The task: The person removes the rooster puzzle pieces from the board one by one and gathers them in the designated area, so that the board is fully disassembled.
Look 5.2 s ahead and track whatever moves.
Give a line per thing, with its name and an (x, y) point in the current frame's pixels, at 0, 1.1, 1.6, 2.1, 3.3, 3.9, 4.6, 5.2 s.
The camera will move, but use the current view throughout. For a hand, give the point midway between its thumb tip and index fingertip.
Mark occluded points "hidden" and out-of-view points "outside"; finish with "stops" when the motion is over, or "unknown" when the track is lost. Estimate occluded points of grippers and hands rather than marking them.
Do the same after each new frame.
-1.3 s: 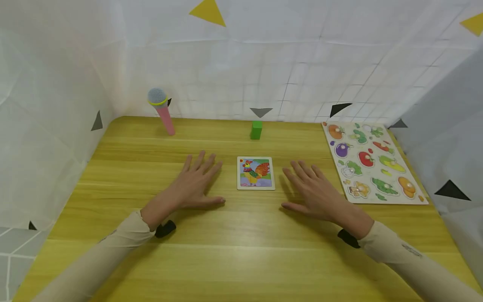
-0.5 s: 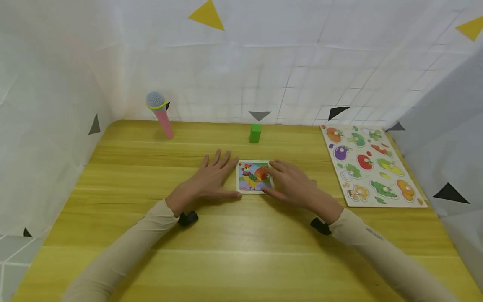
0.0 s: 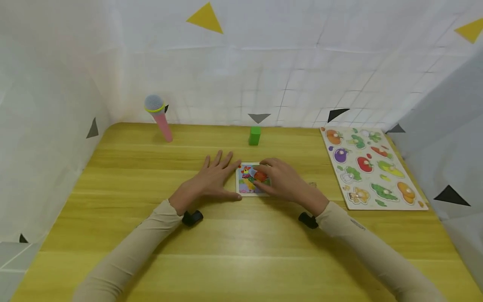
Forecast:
puzzle piece with rooster head: (244, 170) (241, 164) (240, 163) (240, 163) (241, 160) (242, 160) (249, 160) (267, 161)
right hand: (258, 177) (244, 165) (243, 164) (243, 163) (246, 162) (245, 163) (254, 162) (271, 162)

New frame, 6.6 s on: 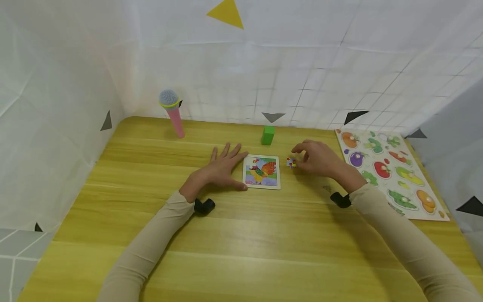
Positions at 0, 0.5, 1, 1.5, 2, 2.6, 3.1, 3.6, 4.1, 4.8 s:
right hand: (299, 158) (276, 162) (262, 164) (255, 166) (254, 172) (253, 171) stops

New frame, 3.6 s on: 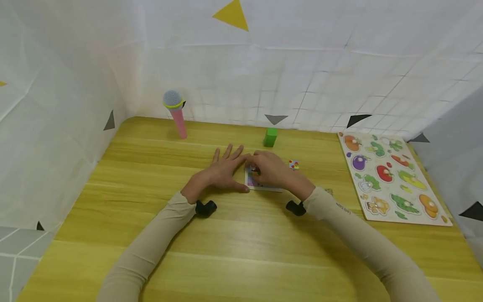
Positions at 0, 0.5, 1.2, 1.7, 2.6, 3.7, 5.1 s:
puzzle piece with rooster chest: (253, 173) (254, 172) (256, 170) (263, 171) (291, 177) (291, 177) hidden
right hand: (254, 172) (254, 171) (255, 169) (267, 172) (293, 181) (294, 181) (266, 178)

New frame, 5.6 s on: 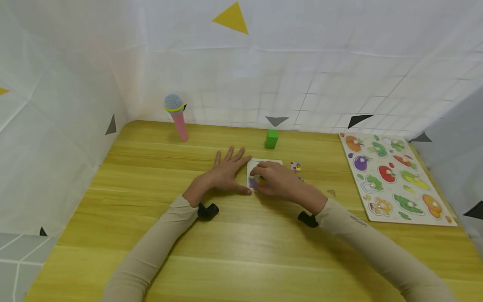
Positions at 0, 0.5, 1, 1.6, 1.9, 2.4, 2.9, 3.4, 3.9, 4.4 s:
purple corner puzzle piece: (254, 184) (253, 183) (254, 183) (253, 183) (254, 183) (254, 182) (256, 182) (262, 186) (275, 188) (288, 188)
right hand: (258, 182) (257, 183) (256, 184) (256, 184) (256, 184) (256, 184) (257, 184) (263, 187) (275, 190) (289, 190)

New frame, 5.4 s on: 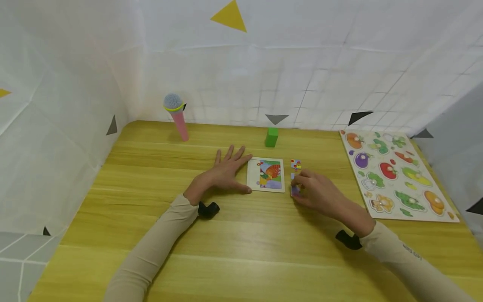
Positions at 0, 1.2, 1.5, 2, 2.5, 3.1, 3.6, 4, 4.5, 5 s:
right hand: (298, 194) (288, 186) (282, 183) (273, 175) (268, 169) (264, 167) stops

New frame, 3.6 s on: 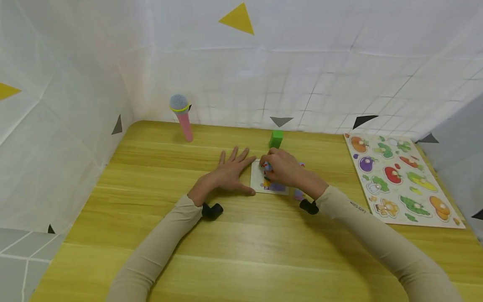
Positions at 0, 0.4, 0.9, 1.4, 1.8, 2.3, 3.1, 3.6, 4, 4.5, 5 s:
blue and green edge puzzle piece: (268, 167) (268, 167) (268, 166) (270, 166) (275, 166) (292, 165) (312, 167) stops
right hand: (268, 169) (268, 169) (268, 168) (269, 169) (274, 171) (290, 168) (310, 171) (315, 169) (317, 169) (316, 170) (308, 169)

